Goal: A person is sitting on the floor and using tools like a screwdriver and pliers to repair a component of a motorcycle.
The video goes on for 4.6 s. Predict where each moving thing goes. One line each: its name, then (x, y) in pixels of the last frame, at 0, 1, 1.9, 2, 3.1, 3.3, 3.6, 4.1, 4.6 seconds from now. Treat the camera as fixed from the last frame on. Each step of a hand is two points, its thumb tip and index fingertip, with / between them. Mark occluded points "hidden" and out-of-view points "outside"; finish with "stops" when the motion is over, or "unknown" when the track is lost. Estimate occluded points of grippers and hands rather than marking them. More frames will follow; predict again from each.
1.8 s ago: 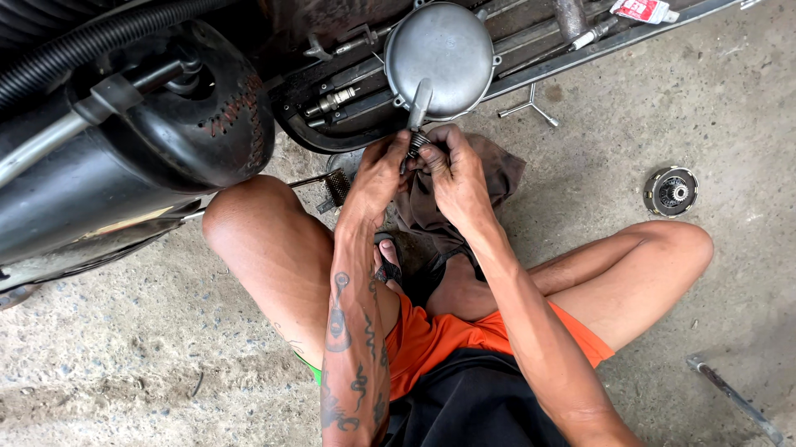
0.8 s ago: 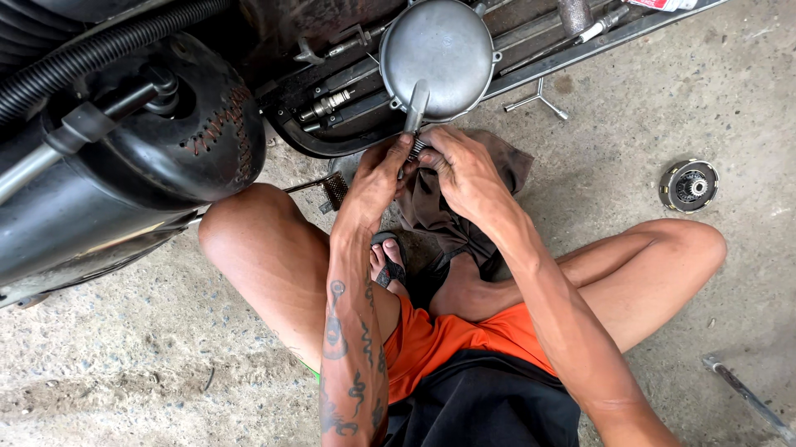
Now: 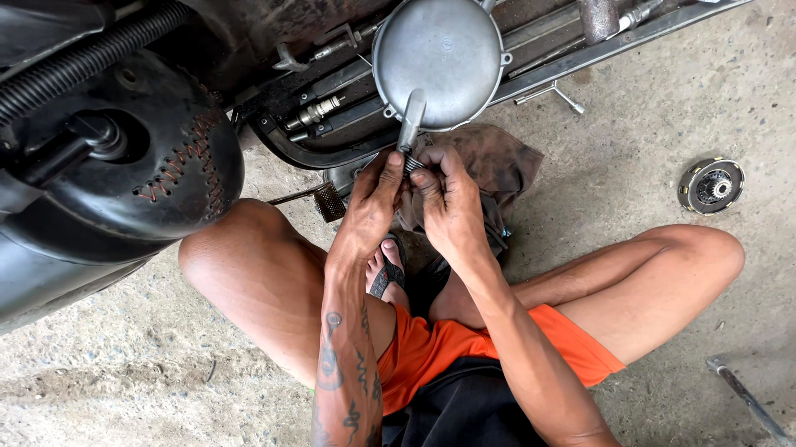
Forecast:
round silver metal cover with lever arm: (438, 63) (436, 72) (437, 75) (436, 74) (450, 65) (455, 63) (463, 64) (468, 76) (447, 87)
small coil spring: (413, 164) (409, 166) (407, 168) (409, 167) (416, 174) (420, 172) (427, 171) (430, 178) hidden
left hand: (394, 156)/(413, 174) (390, 163)/(407, 148) (387, 169)/(400, 146) (381, 166)/(401, 148) (411, 162)/(404, 142) (414, 161)/(405, 143) (417, 161)/(412, 145) (422, 167)/(414, 149) (410, 161)/(404, 149)
right hand: (419, 167)/(418, 166) (412, 173)/(423, 165) (411, 178)/(410, 177) (413, 178)/(409, 178) (449, 193)/(447, 175) (474, 213)/(488, 203) (473, 223)/(493, 209) (461, 228)/(475, 218) (477, 238)/(494, 216)

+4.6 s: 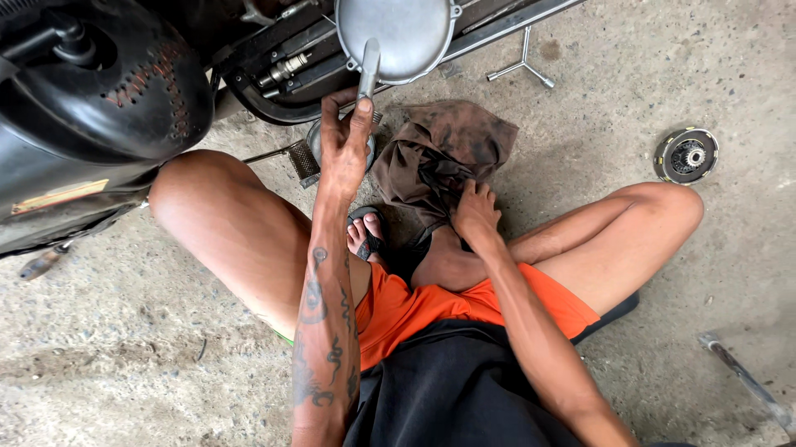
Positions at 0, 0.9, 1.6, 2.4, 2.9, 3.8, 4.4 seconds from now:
round silver metal cover with lever arm: (394, 30) (393, 24) (401, 16) stops
blue-handled screwdriver: hidden (477, 215) (492, 190) (425, 147) (426, 141) (423, 127) (413, 123)
right hand: (454, 207)/(470, 186) (472, 200)/(485, 209) (488, 200)/(504, 202) (429, 161)/(427, 138) (433, 163)/(431, 127) (435, 152)/(436, 123) (429, 154)/(429, 127)

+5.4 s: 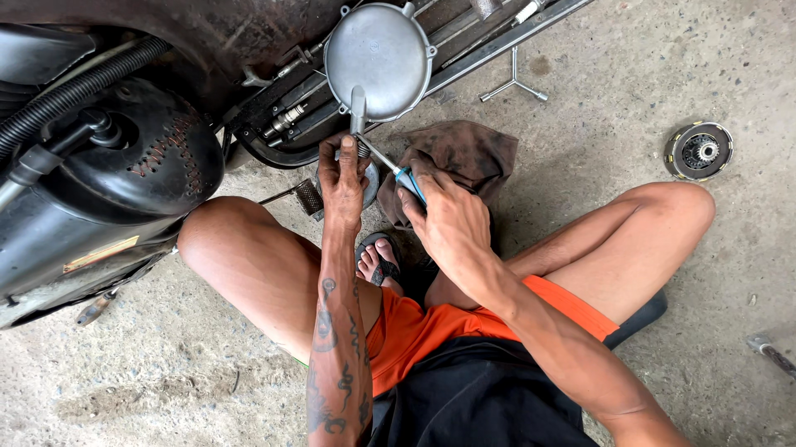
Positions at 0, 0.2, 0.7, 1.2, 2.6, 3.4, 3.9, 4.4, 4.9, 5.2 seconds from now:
blue-handled screwdriver: (399, 173) (399, 170) (396, 165) (408, 177) (381, 130) (411, 176) (407, 172) (393, 143) (371, 153) (369, 156)
left hand: (347, 139)/(353, 142) (346, 141)/(353, 143) (359, 147)/(352, 128) (354, 144)/(350, 123) (342, 148)/(365, 152) (360, 141)/(360, 121) (363, 140)/(367, 124) (359, 136)/(368, 126) (358, 140)/(369, 135) (362, 140)/(372, 140)
right hand: (403, 192)/(411, 163) (405, 189)/(410, 160) (398, 186)/(406, 157) (414, 196)/(420, 169) (402, 159)/(405, 141) (414, 195)/(420, 169) (412, 194)/(422, 175) (375, 160)/(379, 139) (374, 167)/(370, 145) (369, 168)/(372, 148)

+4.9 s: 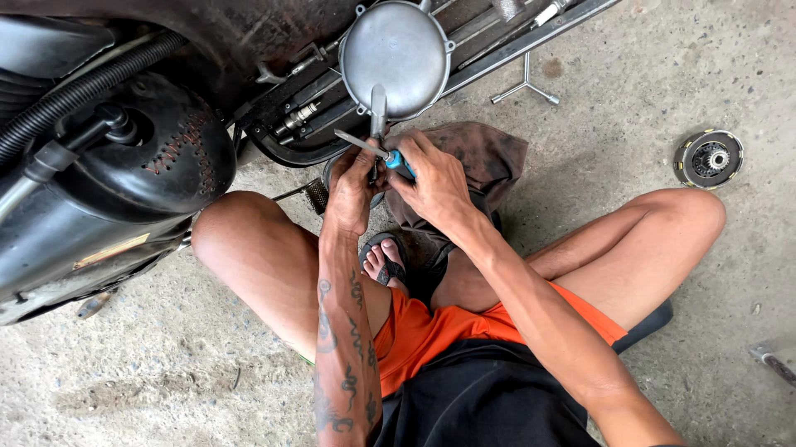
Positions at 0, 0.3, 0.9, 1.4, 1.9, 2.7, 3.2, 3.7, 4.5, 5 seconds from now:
blue-handled screwdriver: (387, 155) (384, 158) (401, 159) (400, 159) (415, 150) (414, 147) (427, 145) (405, 146) (412, 140) (399, 140)
left hand: (373, 141)/(383, 136) (377, 141)/(386, 141) (377, 141)/(392, 136) (388, 152)/(386, 130) (388, 150)/(380, 120) (381, 147)/(388, 129) (371, 141)/(394, 144) (377, 142)/(392, 131) (383, 143)/(391, 124) (384, 146)/(393, 129)
right hand: (389, 169)/(387, 146) (383, 170)/(387, 149) (388, 162)/(390, 144) (397, 165)/(399, 149) (396, 155)/(402, 144) (394, 157)/(405, 147) (407, 154)/(407, 156) (379, 165)/(395, 155) (395, 152)/(394, 149) (380, 148)/(386, 150)

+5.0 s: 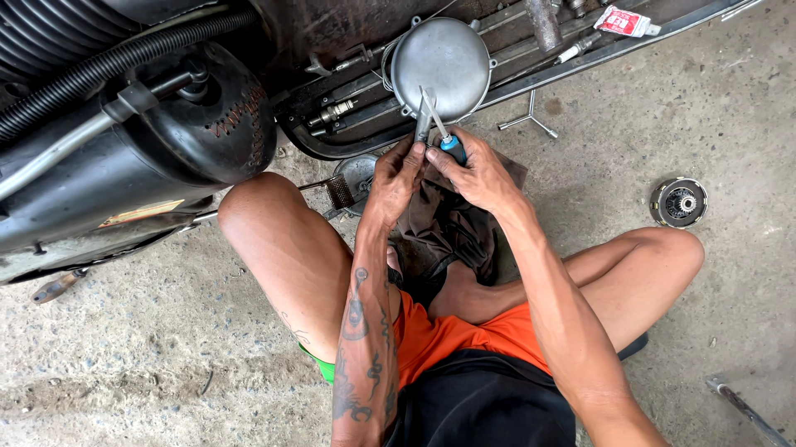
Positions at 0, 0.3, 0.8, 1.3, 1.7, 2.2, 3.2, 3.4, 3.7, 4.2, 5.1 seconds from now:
left hand: (421, 147)/(429, 132) (420, 145)/(430, 133) (420, 139)/(432, 128) (410, 133)/(435, 152) (428, 156)/(418, 123) (423, 151)/(417, 122) (424, 147)/(419, 125) (424, 145)/(420, 126) (422, 150)/(420, 124) (431, 131)/(444, 144) (434, 136)/(437, 148)

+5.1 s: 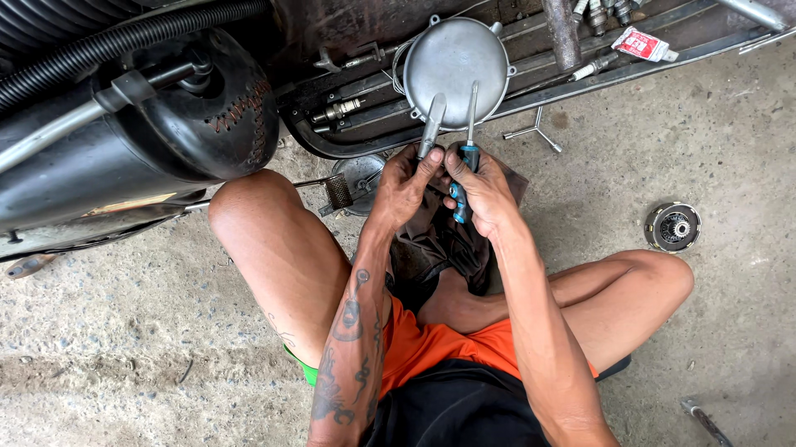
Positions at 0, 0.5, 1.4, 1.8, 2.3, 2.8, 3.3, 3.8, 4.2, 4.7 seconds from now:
blue-handled screwdriver: (469, 148) (474, 150) (471, 160) (464, 153) (454, 148) (458, 146) (453, 149) (456, 156) (459, 154) (451, 151)
left hand: (442, 150)/(444, 161) (439, 150)/(445, 165) (419, 137)/(440, 176) (420, 136)/(433, 171) (422, 135)/(432, 167) (419, 139)/(432, 168) (420, 139)/(434, 166) (443, 152)/(446, 154) (437, 144)/(452, 164) (431, 143)/(448, 153)

